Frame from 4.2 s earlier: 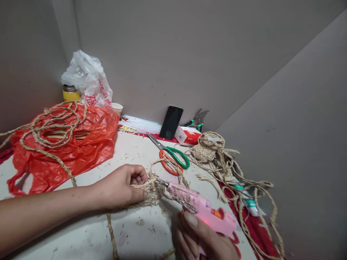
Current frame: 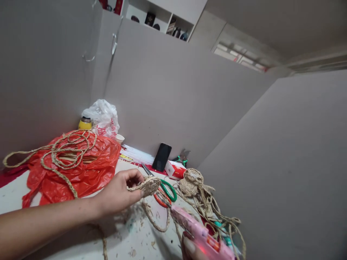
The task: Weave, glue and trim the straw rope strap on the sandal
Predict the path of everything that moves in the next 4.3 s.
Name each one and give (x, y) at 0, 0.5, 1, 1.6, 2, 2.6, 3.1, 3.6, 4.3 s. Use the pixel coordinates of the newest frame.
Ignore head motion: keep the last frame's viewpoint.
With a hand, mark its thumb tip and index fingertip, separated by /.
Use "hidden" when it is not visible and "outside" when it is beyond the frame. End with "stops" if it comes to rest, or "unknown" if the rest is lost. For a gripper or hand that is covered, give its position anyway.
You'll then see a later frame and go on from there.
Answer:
woven straw sandal: (146, 186) (147, 188) (155, 211) outside outside (145, 253) (133, 259) (132, 259) (137, 243)
pink hot glue gun: hidden (199, 240) (212, 252) stops
left hand: (144, 193)/(143, 190) (136, 197)/(141, 202) (140, 228)/(147, 231) (144, 191)/(136, 206) (152, 210)/(144, 212) (144, 228)/(149, 226) (140, 226)/(139, 232) (137, 228)/(148, 228) (145, 212)/(151, 211)

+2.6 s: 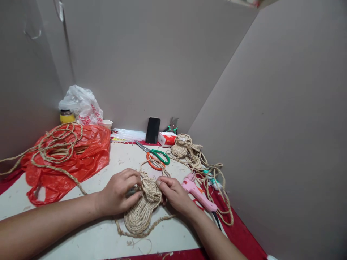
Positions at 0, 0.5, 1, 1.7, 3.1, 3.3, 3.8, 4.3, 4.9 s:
woven straw sandal: (142, 207) (134, 213) (134, 214) (135, 202) (147, 187) (147, 189) (145, 193) stops
left hand: (139, 191)/(142, 188) (136, 191)/(137, 195) (135, 193)/(144, 190) (138, 180)/(143, 178) (137, 172)/(135, 159) (139, 177)/(141, 161) (146, 186)/(146, 170) stops
right hand: (154, 181)/(160, 194) (151, 190)/(148, 193) (148, 191)/(149, 195) (150, 187)/(150, 181) (150, 186)/(157, 198) (151, 189)/(156, 200) (150, 193)/(153, 205) (147, 196)/(154, 208) (156, 191)/(154, 185)

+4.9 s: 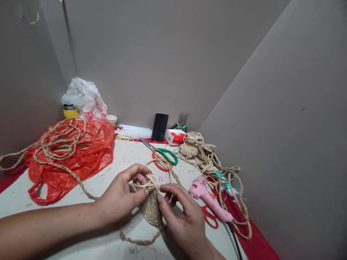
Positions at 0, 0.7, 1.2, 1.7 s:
woven straw sandal: (151, 201) (146, 197) (142, 187) (141, 188)
small red scissors: (208, 216) (208, 216) (208, 216) (198, 208)
left hand: (151, 191)/(151, 176) (145, 182)/(145, 168) (135, 163)/(134, 159) (133, 169)/(133, 160)
right hand: (162, 197)/(161, 191) (175, 189)/(176, 179) (193, 177)/(185, 185) (216, 223)/(203, 213)

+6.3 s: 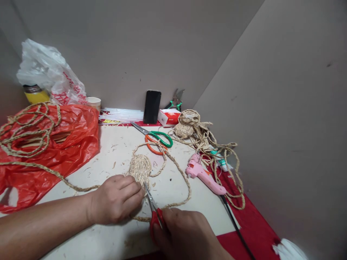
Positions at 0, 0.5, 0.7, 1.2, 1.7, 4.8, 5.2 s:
woven straw sandal: (139, 175) (139, 176) (140, 176) (140, 176) (140, 177) (125, 194) (125, 194)
small red scissors: (155, 209) (161, 218) (171, 227) (161, 215) (157, 215) hidden (67, 177)
left hand: (140, 200)/(147, 194) (139, 202)/(145, 196) (138, 201)/(145, 195) (140, 203)/(145, 197) (141, 203)/(145, 198) (123, 161)/(128, 158) (113, 159)/(108, 173)
right hand: (158, 219)/(164, 231) (153, 228)/(178, 250) (170, 226)/(191, 257) (164, 231)/(177, 241) (160, 226)/(168, 240) unknown

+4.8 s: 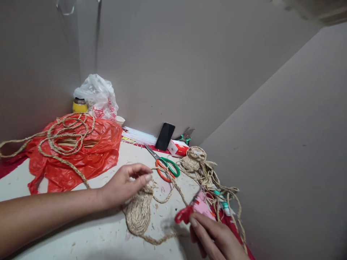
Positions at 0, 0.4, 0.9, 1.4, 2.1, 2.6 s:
small red scissors: hidden (143, 177) (125, 163) (137, 164) stops
long braided straw rope: (125, 211) (125, 211) (125, 211) (125, 211) (121, 204) (129, 204)
left hand: (151, 177)/(152, 175) (148, 173)/(141, 183) (130, 152)/(124, 161) (131, 157)/(133, 155) (134, 170)/(138, 170) (139, 175)/(138, 172)

